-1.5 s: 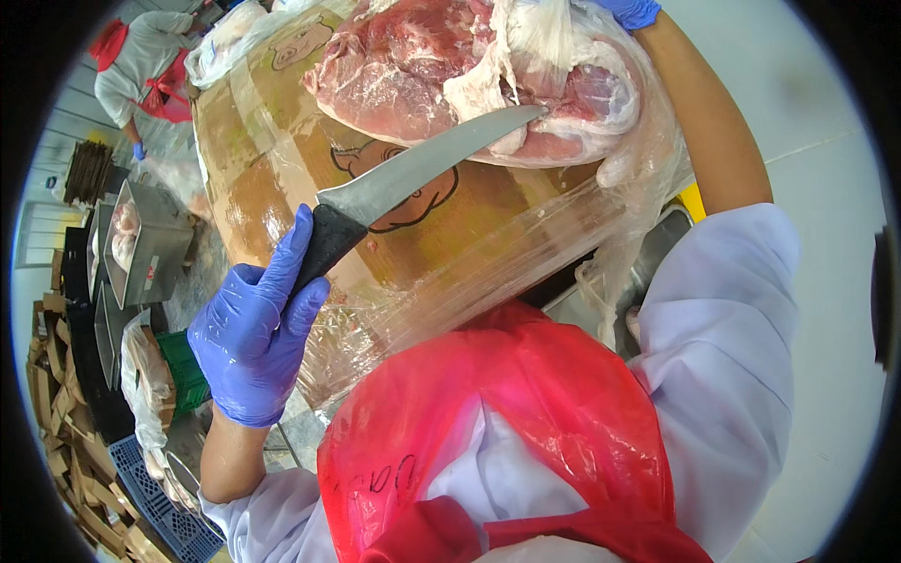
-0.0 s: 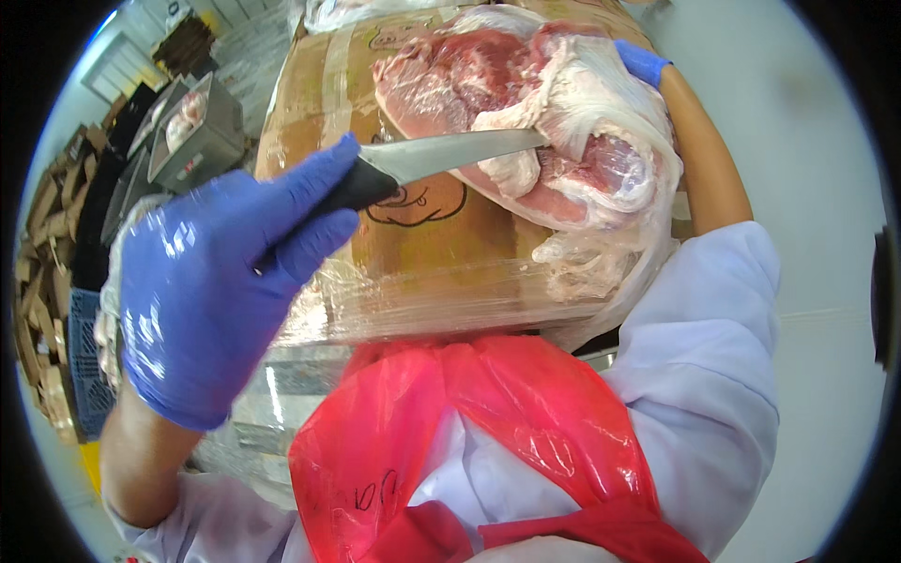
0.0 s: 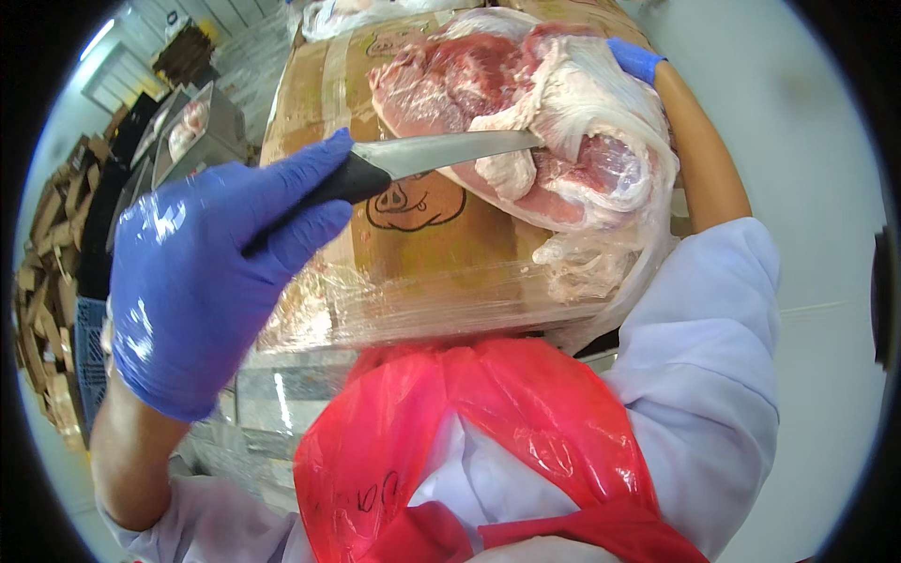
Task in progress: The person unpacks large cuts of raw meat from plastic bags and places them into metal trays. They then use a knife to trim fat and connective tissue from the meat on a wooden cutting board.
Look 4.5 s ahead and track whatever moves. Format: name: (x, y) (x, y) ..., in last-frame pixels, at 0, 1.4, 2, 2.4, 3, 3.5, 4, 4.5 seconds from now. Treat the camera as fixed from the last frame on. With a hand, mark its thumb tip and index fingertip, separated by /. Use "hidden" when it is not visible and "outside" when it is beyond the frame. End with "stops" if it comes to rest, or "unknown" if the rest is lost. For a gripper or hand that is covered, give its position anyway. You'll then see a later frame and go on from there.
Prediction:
black-handled butcher knife: (401, 156) (322, 147) (348, 137) (368, 166) (397, 232) (439, 251) (447, 252) (392, 222)
large raw pork leg: (512, 115) (512, 115) (512, 115) (512, 115) (512, 115) (512, 115) (535, 121) (555, 125)
clear plastic bag: (624, 242) (572, 282) (573, 246) (592, 229) (606, 263) (587, 255) (588, 269) (574, 271)
left hand: (325, 220)/(335, 140) (257, 188)/(260, 143) (275, 180)/(285, 137) (303, 213)/(314, 162) (338, 314)/(322, 262) (401, 338)/(380, 291) (434, 314)/(408, 290) (373, 271)/(360, 263)
right hand: (586, 47)/(573, 47) (568, 146)/(565, 115) (530, 41)/(547, 52) (544, 34)/(581, 52) (611, 50)/(601, 45) (592, 43)/(579, 51) (604, 37)/(589, 45) (637, 62)/(620, 68)

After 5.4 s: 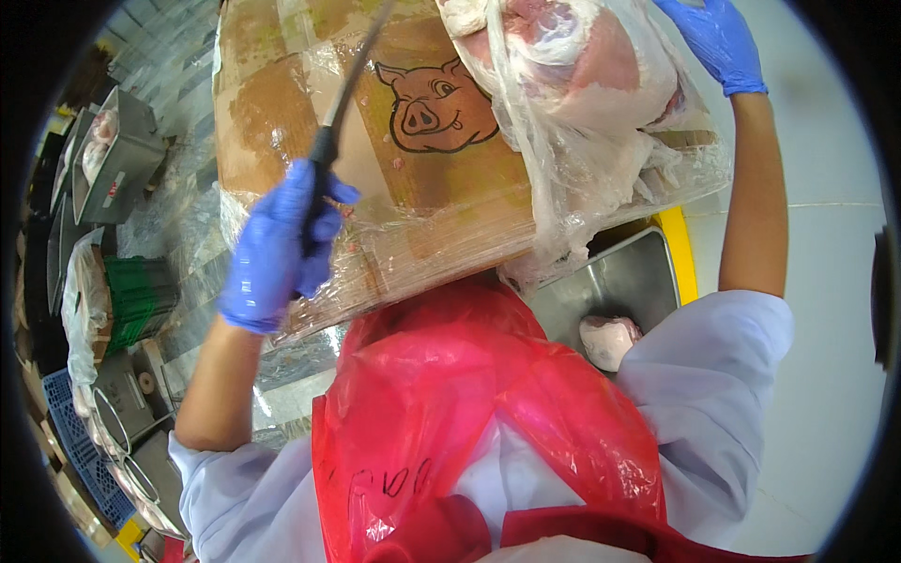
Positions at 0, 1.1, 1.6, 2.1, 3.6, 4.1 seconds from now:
black-handled butcher knife: (334, 115) (326, 88) (316, 110) (305, 116) (301, 114) (310, 113)
clear plastic bag: (584, 176) (598, 174) (583, 165) (578, 160) (560, 168) (545, 164)
left hand: (300, 160)/(342, 196) (281, 135)/(305, 163) (281, 155)/(303, 181) (275, 168)/(298, 189) stops
right hand: outside (548, 0)/outside (531, 0)/(531, 2) outside outside outside

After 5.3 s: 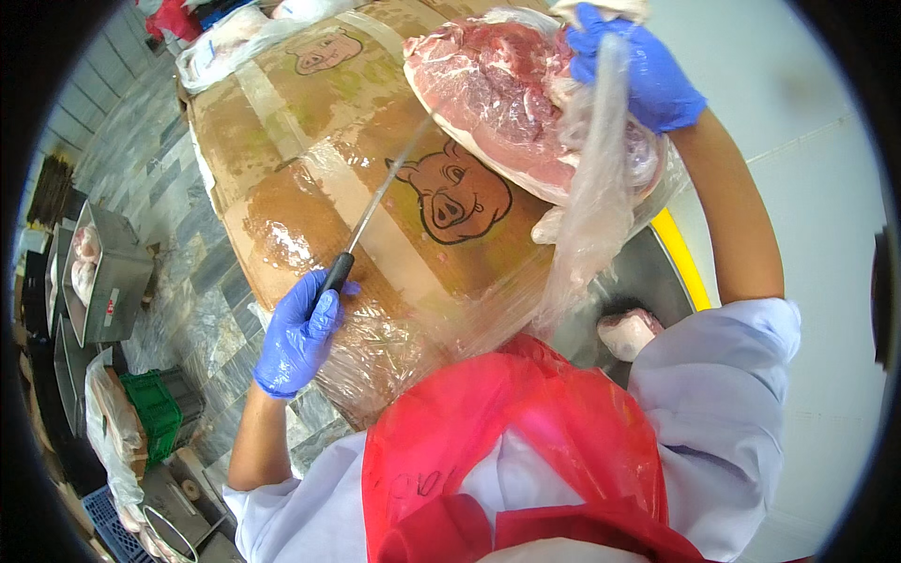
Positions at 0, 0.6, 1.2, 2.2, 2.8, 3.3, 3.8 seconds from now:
black-handled butcher knife: (358, 234) (463, 167) (477, 142) (455, 165) (444, 153) (495, 211) (572, 236)
clear plastic bag: (594, 190) (666, 217) (649, 202) (628, 177) (637, 175) (635, 163) (627, 160)
left hand: (344, 292)/(351, 285) (395, 231)/(382, 174) (402, 213)/(389, 149) (422, 216)/(404, 179) (411, 197)/(390, 166) (488, 262)/(461, 260) (602, 309)/(585, 273)
right hand: (585, 40)/(573, 29) (685, 70)/(677, 64) (659, 60)/(644, 48) (614, 34)/(596, 28) (616, 28)/(600, 24) (608, 25)/(594, 22) (601, 18)/(587, 14)

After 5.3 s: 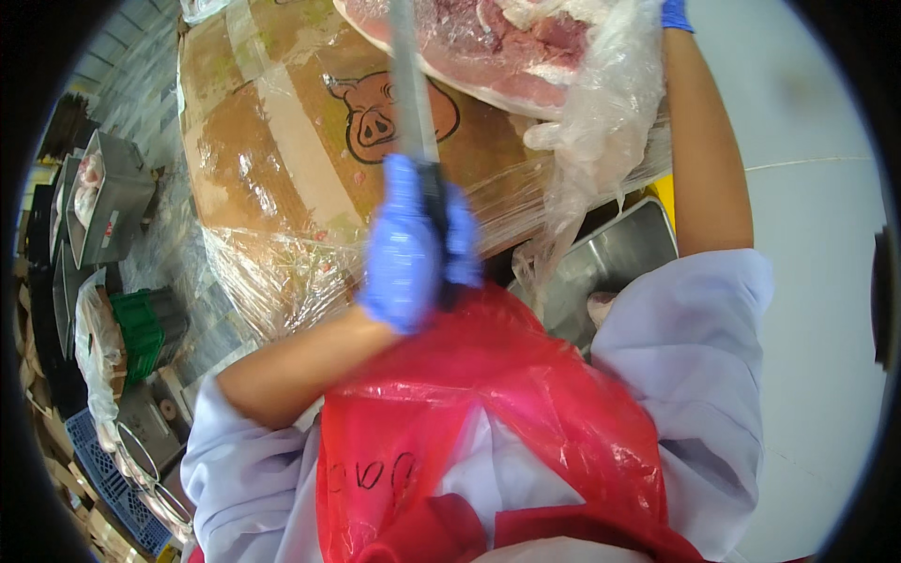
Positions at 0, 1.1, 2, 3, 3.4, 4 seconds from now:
black-handled butcher knife: (418, 141) (390, 132) stops
large raw pork leg: (500, 31) (500, 31) (515, 25) (511, 30) (518, 37) (545, 8)
clear plastic bag: (610, 106) (655, 92) (712, 221) (718, 213) (724, 218) (707, 204)
left hand: (404, 152)/(455, 211) outside outside outside outside outside
right hand: outside outside (816, 100)/(825, 126) unknown

